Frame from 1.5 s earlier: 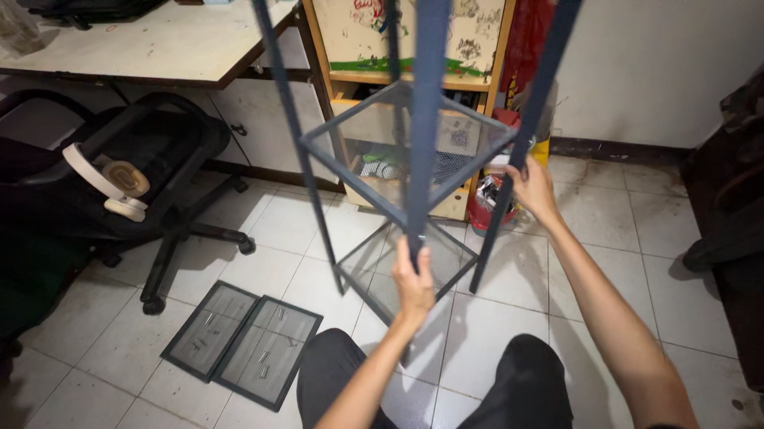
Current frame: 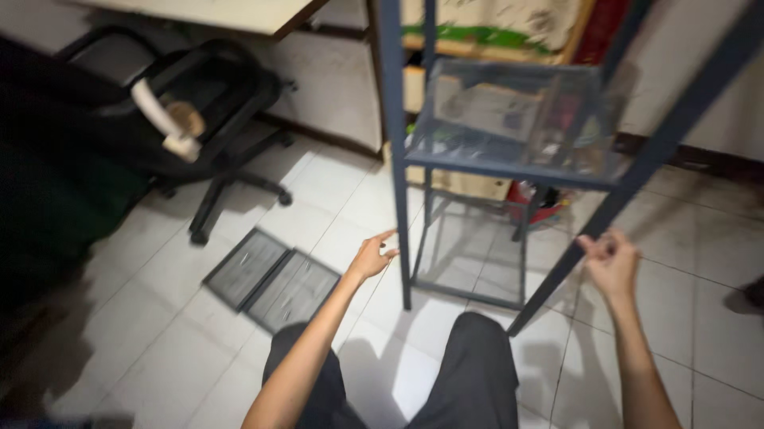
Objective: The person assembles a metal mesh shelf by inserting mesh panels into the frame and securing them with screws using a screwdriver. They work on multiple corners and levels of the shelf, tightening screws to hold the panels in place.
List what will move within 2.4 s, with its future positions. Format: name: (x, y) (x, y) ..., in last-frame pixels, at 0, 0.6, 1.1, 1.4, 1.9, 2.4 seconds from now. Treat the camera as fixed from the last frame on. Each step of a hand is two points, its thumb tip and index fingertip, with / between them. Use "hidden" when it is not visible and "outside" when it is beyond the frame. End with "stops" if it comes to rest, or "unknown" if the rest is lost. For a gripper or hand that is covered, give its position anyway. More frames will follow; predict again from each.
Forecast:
dark metal mesh shelf frame: (507, 137) (392, 220) stops
black-framed mesh panel: (294, 294) (294, 294) (294, 294) (294, 294) (294, 299) (306, 304)
small red screwdriver: (606, 249) (474, 236) (307, 259) (327, 264) (355, 271) hidden
left hand: (396, 251)/(393, 229) (274, 269)/(270, 262) (256, 285)/(254, 284) (248, 304)/(227, 305) (289, 321)/(263, 344) (272, 330)/(274, 342)
right hand: (582, 238)/(599, 235) (457, 229)/(463, 230) (304, 258)/(306, 260) (320, 267)/(319, 262) (321, 272)/(321, 262) (325, 272)/(333, 275)

